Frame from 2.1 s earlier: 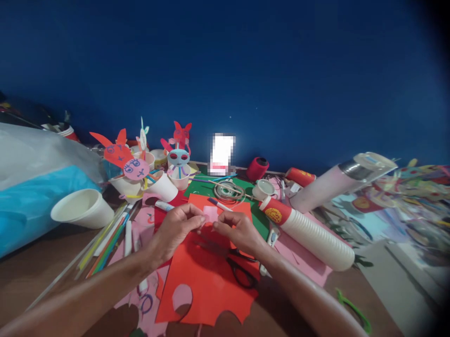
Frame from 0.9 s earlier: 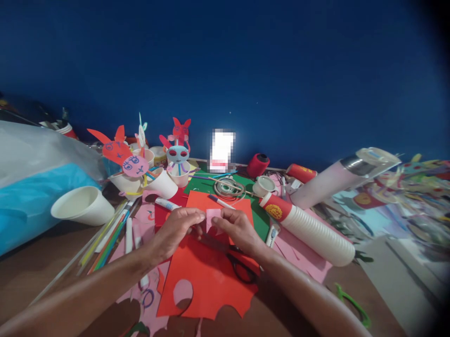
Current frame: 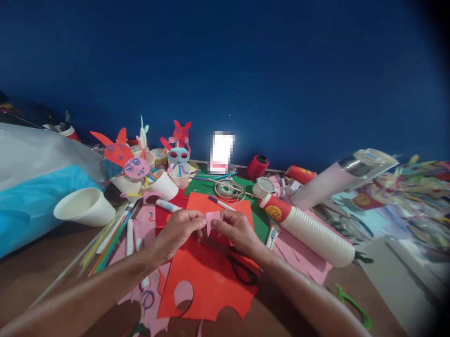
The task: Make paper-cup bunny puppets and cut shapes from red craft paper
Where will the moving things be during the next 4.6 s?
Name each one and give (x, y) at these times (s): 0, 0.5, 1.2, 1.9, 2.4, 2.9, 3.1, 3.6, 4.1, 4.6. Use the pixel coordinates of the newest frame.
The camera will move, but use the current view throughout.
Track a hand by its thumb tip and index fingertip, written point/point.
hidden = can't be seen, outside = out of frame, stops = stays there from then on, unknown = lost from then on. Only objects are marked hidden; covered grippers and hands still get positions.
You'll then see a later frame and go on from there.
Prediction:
small pink paper piece: (212, 220) (209, 220) (210, 218) (191, 195) (171, 178) (146, 163) (144, 164) (153, 168) (189, 197) (191, 201)
black-handled scissors: (232, 257) (232, 257) (232, 257) (232, 257) (221, 254) (215, 249) (214, 248) (220, 227) (200, 228) (194, 228)
left hand: (206, 221)/(207, 232) (204, 221)/(202, 228) (203, 218)/(208, 232) (187, 200)/(186, 205) (170, 185)/(169, 191) (151, 169)/(148, 176) (150, 169)/(148, 175) (153, 173)/(151, 178) (190, 205)/(187, 209) (193, 207)/(191, 210)
right hand: (214, 222)/(221, 230) (217, 214)/(218, 231) (211, 223)/(213, 226) (233, 246)/(231, 231) (235, 252)/(233, 241) (241, 256)/(226, 246) (240, 250)/(223, 240) (240, 243)/(225, 225) (212, 253)/(205, 224) (210, 250)/(202, 228)

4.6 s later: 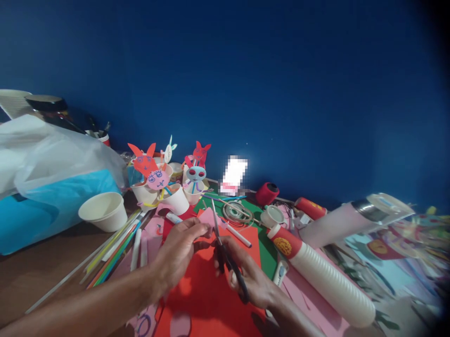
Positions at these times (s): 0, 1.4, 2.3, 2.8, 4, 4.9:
right hand: (223, 276)/(214, 250) (226, 265)/(215, 250) stops

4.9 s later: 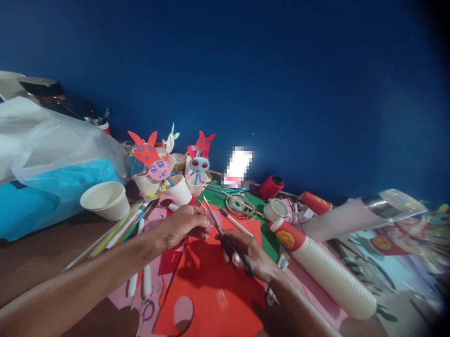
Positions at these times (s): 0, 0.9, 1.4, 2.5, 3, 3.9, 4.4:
small pink paper piece: (210, 217) (209, 221) (212, 225) (219, 252) (218, 258) (222, 243) (204, 197)
black-handled scissors: (224, 239) (226, 240) (228, 241) (231, 230) (224, 242) (237, 227) (227, 242)
left hand: (210, 223)/(211, 226) (210, 227)/(210, 228) (210, 230)/(211, 233) (209, 256)/(206, 261) (209, 262)/(209, 267) (220, 240)/(219, 249) (199, 201)/(200, 205)
right hand: (232, 258)/(217, 241) (232, 259)/(220, 242) (234, 262)/(224, 243) (223, 260)/(225, 235) (219, 260)/(219, 243) (224, 242)/(231, 225) (232, 259)/(221, 248)

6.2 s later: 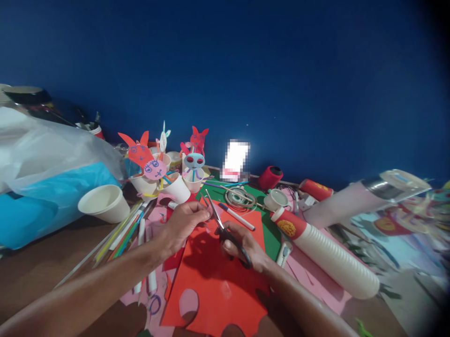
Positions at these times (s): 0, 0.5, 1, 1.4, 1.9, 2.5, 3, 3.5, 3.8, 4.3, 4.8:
small pink paper piece: (210, 213) (211, 212) (211, 213) (210, 215) (210, 217) (211, 217) (220, 241) (220, 246) (221, 236) (223, 228) (209, 204)
black-handled scissors: (223, 230) (224, 231) (224, 231) (224, 233) (226, 235) (261, 239) (232, 218) (225, 229) (235, 217) (239, 218) (232, 224)
left hand: (211, 213)/(212, 215) (210, 214)/(209, 218) (210, 213)/(210, 217) (208, 217)/(210, 219) (207, 220)/(210, 223) (210, 218)/(207, 223) (216, 242)/(215, 250) (214, 249)/(214, 254) (220, 237)/(223, 243) (226, 232)/(224, 237) (209, 207)/(208, 208)
right hand: (224, 244)/(218, 237) (225, 243)/(219, 237) (224, 244)/(219, 237) (226, 248)/(220, 239) (224, 254)/(222, 240) (276, 263)/(258, 246) (225, 247)/(228, 225) (222, 250)/(221, 231) (225, 237)/(230, 220) (226, 234)/(234, 219) (227, 240)/(227, 226)

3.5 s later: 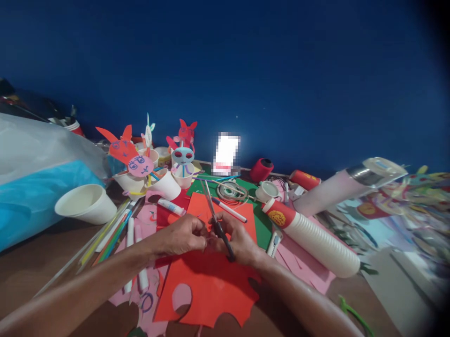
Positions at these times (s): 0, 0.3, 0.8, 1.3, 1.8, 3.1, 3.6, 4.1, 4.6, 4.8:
small pink paper piece: (211, 241) (212, 230) (213, 223) (198, 199) (183, 188) (201, 210) stops
black-handled scissors: (215, 223) (225, 211) (229, 212) (222, 217) (216, 224) (213, 223) (212, 223) (213, 224) stops
left hand: (205, 244)/(205, 249) (210, 232)/(214, 237) (217, 226)/(215, 231) (199, 202)/(197, 203) (186, 189)/(186, 190) (202, 210)/(201, 212) stops
right hand: (213, 244)/(212, 225) (215, 231)/(221, 214) (216, 228)/(225, 212) (217, 234)/(218, 220) (216, 241)/(214, 230) (210, 239)/(209, 228) (209, 242)/(209, 228) (210, 241)/(209, 230) stops

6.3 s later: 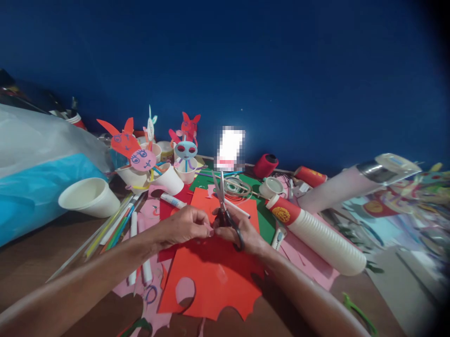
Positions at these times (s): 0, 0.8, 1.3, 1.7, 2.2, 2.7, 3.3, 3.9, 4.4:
small pink paper piece: (212, 228) (218, 219) (217, 219) (206, 203) (202, 199) (205, 205) (205, 207) (204, 209) (203, 211)
black-handled scissors: (224, 210) (236, 205) (235, 206) (223, 210) (218, 221) (217, 222) (216, 223) stops
left hand: (212, 231)/(211, 237) (221, 223)/(218, 225) (218, 222)/(215, 228) (207, 205)/(205, 208) (201, 202)/(202, 204) (205, 208)/(208, 208) (205, 210)/(208, 210) (203, 210)/(207, 211) (201, 213)/(206, 213)
right hand: (216, 233)/(216, 216) (222, 223)/(225, 208) (220, 222)/(224, 210) (218, 226)/(215, 218) (214, 239)/(211, 226) (214, 241)/(210, 228) (214, 243)/(208, 230) (213, 244)/(209, 232) (212, 246)/(210, 232)

